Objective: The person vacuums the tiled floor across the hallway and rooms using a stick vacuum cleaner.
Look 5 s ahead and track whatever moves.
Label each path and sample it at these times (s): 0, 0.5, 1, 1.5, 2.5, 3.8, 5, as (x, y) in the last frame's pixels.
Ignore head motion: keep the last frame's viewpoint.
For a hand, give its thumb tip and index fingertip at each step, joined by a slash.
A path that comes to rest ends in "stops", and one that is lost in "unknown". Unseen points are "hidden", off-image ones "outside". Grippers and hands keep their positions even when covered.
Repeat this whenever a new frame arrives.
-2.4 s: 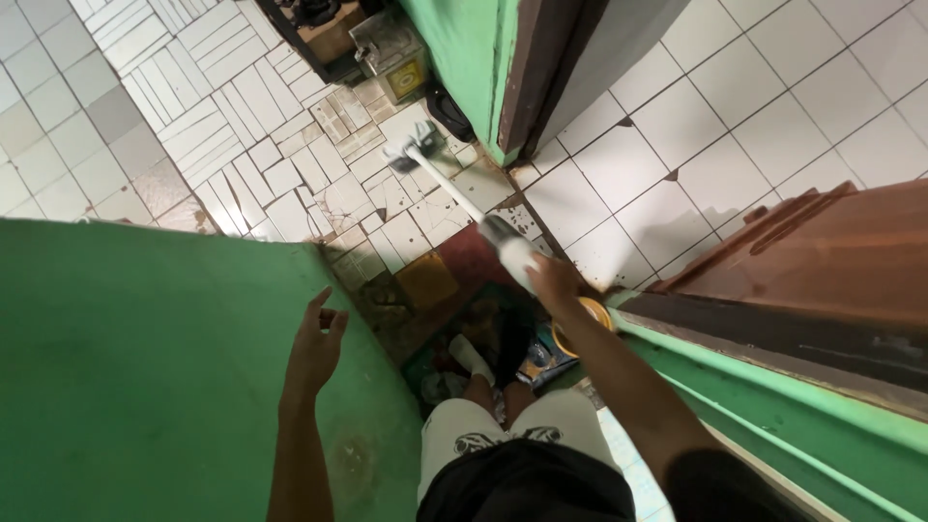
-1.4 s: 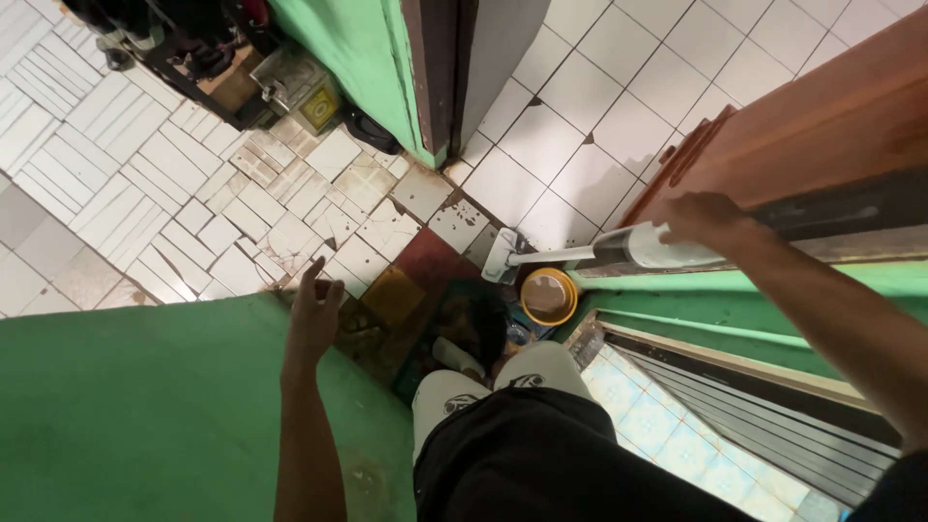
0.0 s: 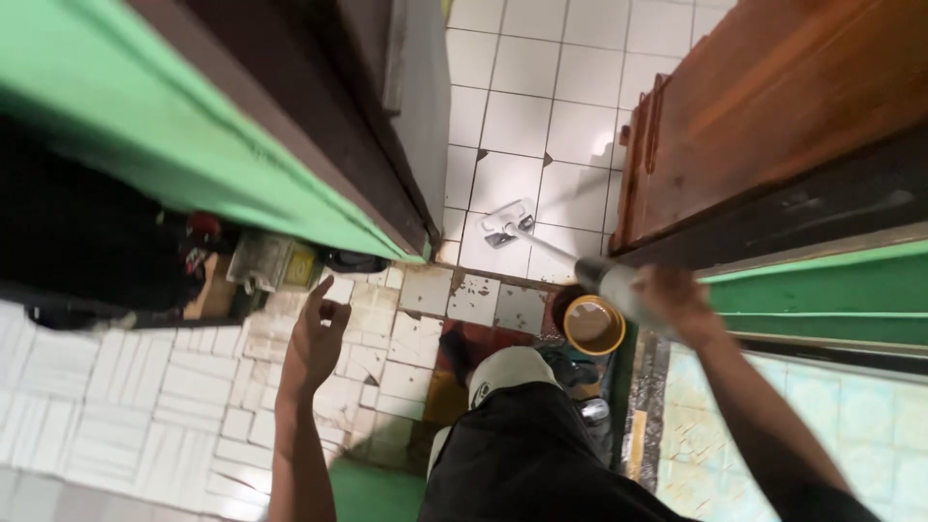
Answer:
white stick vacuum cleaner: (586, 270) (571, 228) (567, 204) (610, 191) (590, 198) (521, 110) (521, 62)
left hand: (346, 310)/(331, 278) (420, 221)/(428, 205) (582, 127)/(594, 119) (704, 130)/(704, 139) (682, 157)/(676, 163) (653, 57)/(647, 73) (642, 70)/(637, 88)
right hand: (628, 281)/(636, 276) (621, 237)/(627, 240) (617, 212)/(619, 215) (655, 207)/(670, 205) (614, 191)/(610, 190) (514, 72)/(498, 88) (511, 18)/(497, 39)

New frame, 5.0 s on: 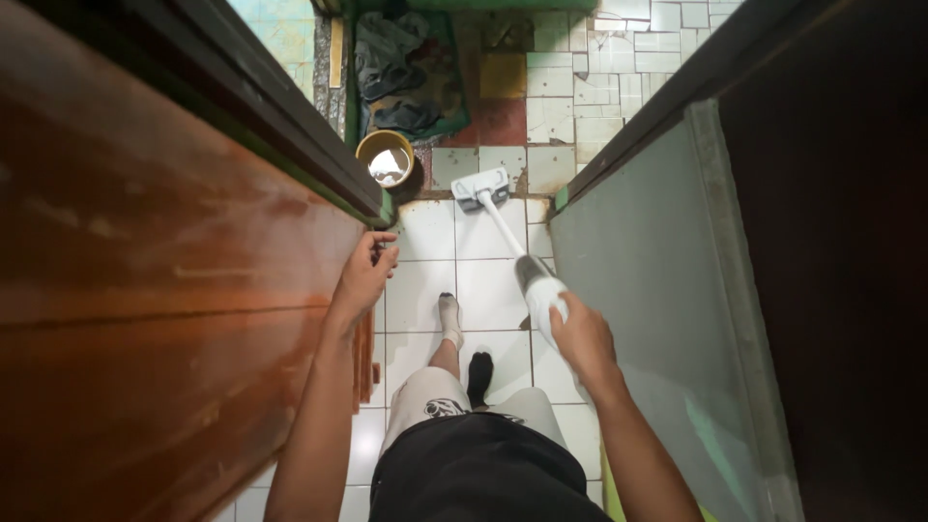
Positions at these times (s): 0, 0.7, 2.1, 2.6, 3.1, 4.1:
white stick vacuum cleaner: (528, 267) (554, 431) (507, 443) (563, 501) (485, 458) outside
left hand: (395, 249)/(396, 242) (399, 358)/(400, 344) outside/(355, 507) (412, 520)/(415, 500) (497, 509)/(469, 480) outside
right hand: (553, 309)/(561, 295) (601, 491)/(610, 467) (549, 490)/(554, 467) outside outside outside

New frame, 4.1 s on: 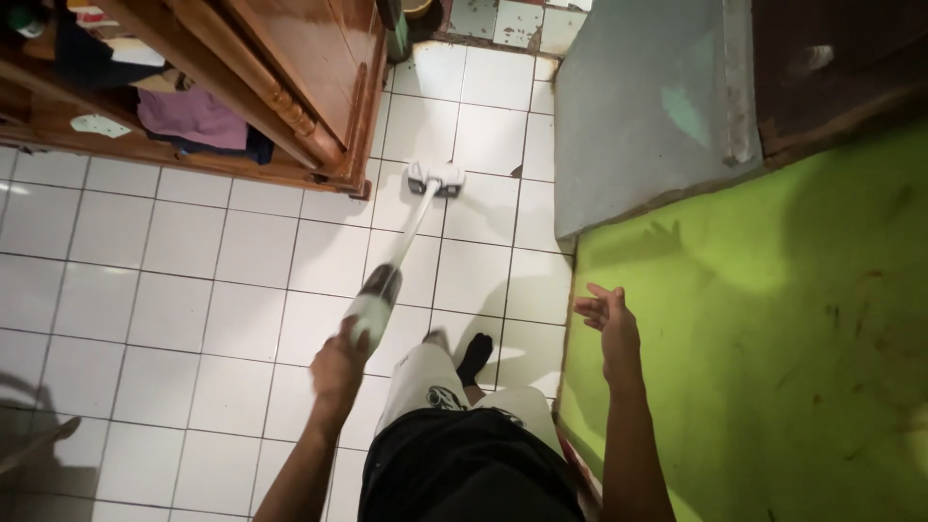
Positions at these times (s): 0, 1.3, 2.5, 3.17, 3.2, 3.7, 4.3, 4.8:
white stick vacuum cleaner: (386, 277) (456, 244) (407, 400) (362, 362) (366, 353) (361, 419) (375, 483) outside
left hand: (366, 333)/(354, 319) (444, 285)/(434, 266) (372, 444)/(361, 422) (349, 410)/(330, 395) (356, 396)/(336, 381) (338, 478)/(322, 455) outside/(339, 509) outside
right hand: (621, 289)/(587, 288) (610, 382)/(579, 372) (613, 474)/(579, 448) (602, 478)/(572, 456) (600, 477)/(571, 456) (559, 480)/(533, 463) (557, 516)/(528, 493) outside

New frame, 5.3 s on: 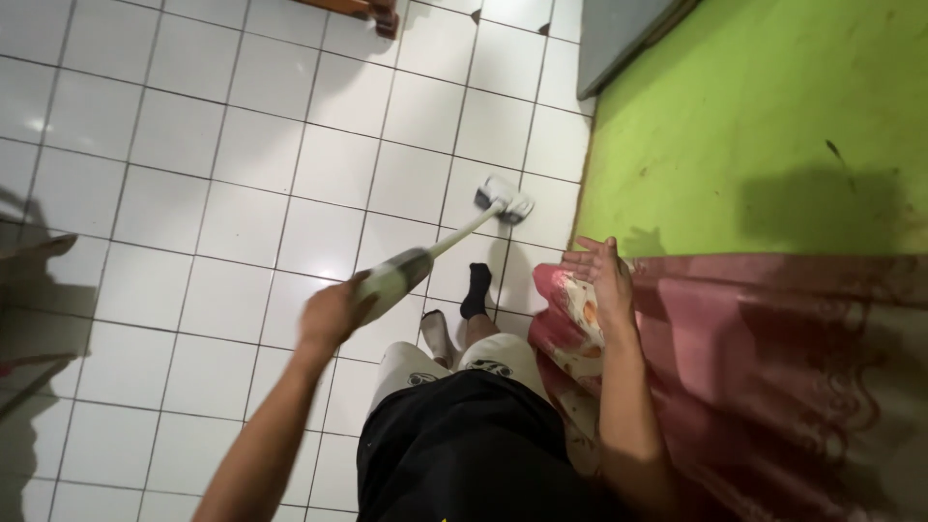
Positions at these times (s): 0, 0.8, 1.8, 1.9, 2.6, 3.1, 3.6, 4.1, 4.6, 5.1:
white stick vacuum cleaner: (416, 262) (287, 339) (414, 396) (413, 398) (449, 433) (439, 393) (444, 467) (486, 434) (469, 399) outside
left hand: (375, 298)/(366, 271) (221, 390)/(202, 370) (430, 419)/(437, 426) (424, 426)/(430, 420) outside/(193, 486) (216, 503)/(234, 463) (222, 500)/(236, 464) outside/(262, 488) outside outside
right hand: (614, 237)/(577, 240) (610, 303)/(573, 299) (424, 473)/(456, 434) (431, 449)/(461, 415) (494, 490)/(513, 451) (478, 441)/(491, 407) (482, 493)/(507, 463) (546, 496)/(556, 477) (477, 454)/(494, 430) outside

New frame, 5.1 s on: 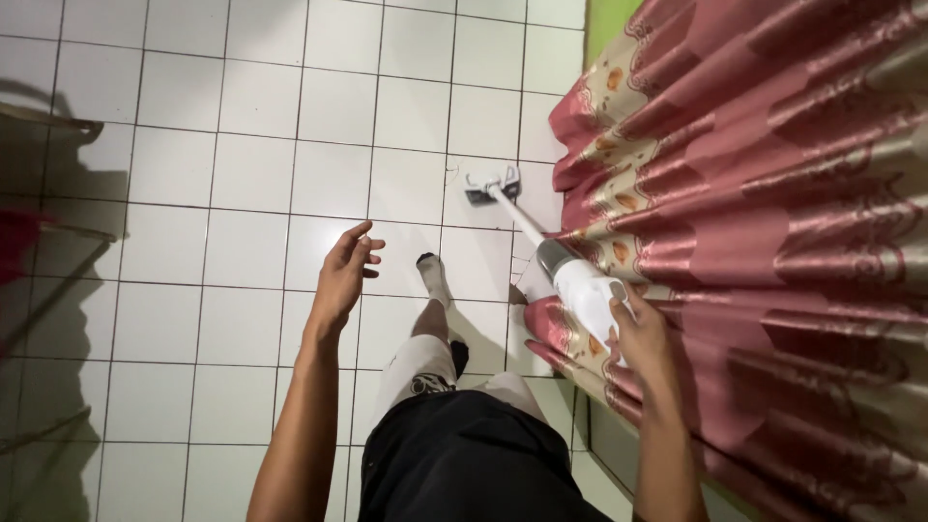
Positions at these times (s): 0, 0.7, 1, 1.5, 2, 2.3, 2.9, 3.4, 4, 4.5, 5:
white stick vacuum cleaner: (552, 255) (516, 112) (513, 132) (492, 215) (478, 275) (448, 295) (532, 352) (510, 294) (529, 433) (523, 458) (497, 456)
left hand: (367, 239)/(371, 224) (339, 227)/(337, 216) (340, 207)/(341, 197) (327, 241)/(329, 224) (291, 338)/(293, 313) (294, 345)/(297, 321) (297, 366)/(303, 340) (316, 376)/(321, 348) (314, 429)/(321, 397) (297, 469)/(307, 433) outside/(305, 513)
right hand: (614, 305)/(621, 285) (526, 153)/(538, 147) (540, 173)/(546, 168) (534, 244)/(546, 234) (519, 322)/(526, 298) (487, 337)/(493, 313) (599, 405)/(615, 388) (527, 336)/(545, 312) (572, 502)/(584, 479) (573, 505)/(594, 491) (525, 509)/(536, 493)

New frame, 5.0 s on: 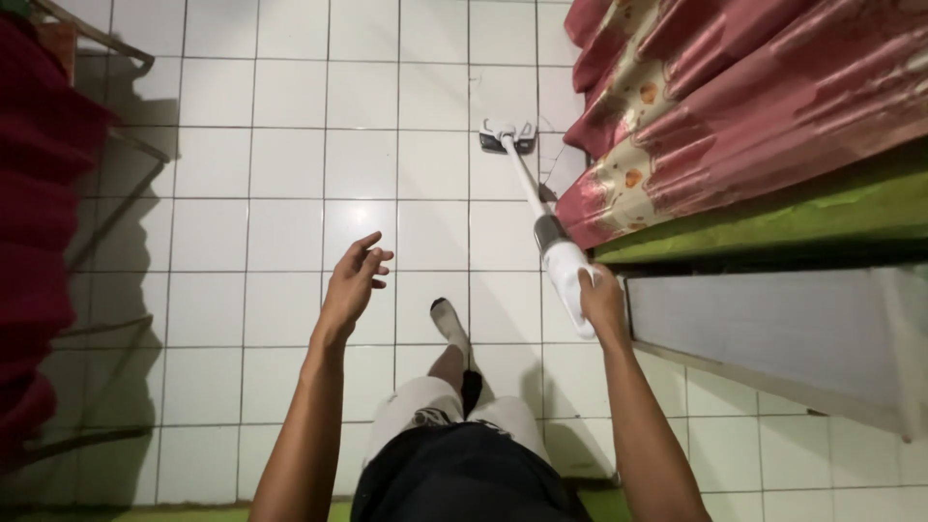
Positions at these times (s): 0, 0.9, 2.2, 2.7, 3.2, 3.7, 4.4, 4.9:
white stick vacuum cleaner: (548, 229) (454, 140) (477, 286) (435, 286) (460, 352) (398, 328) (367, 343) (510, 351)
left hand: (376, 246)/(378, 232) (328, 254)/(328, 240) (286, 347)/(287, 326) (278, 405)/(279, 380) (283, 431)/(285, 406) (246, 465)/(248, 434) (250, 490)/(251, 460) (285, 456)/(287, 429)
right hand: (579, 268)/(588, 265) (472, 172)/(486, 163) (523, 315)/(535, 295) (462, 327)/(475, 303) (512, 382)/(518, 353) (433, 369)/(433, 351) (393, 387)/(399, 354) (578, 380)/(596, 364)

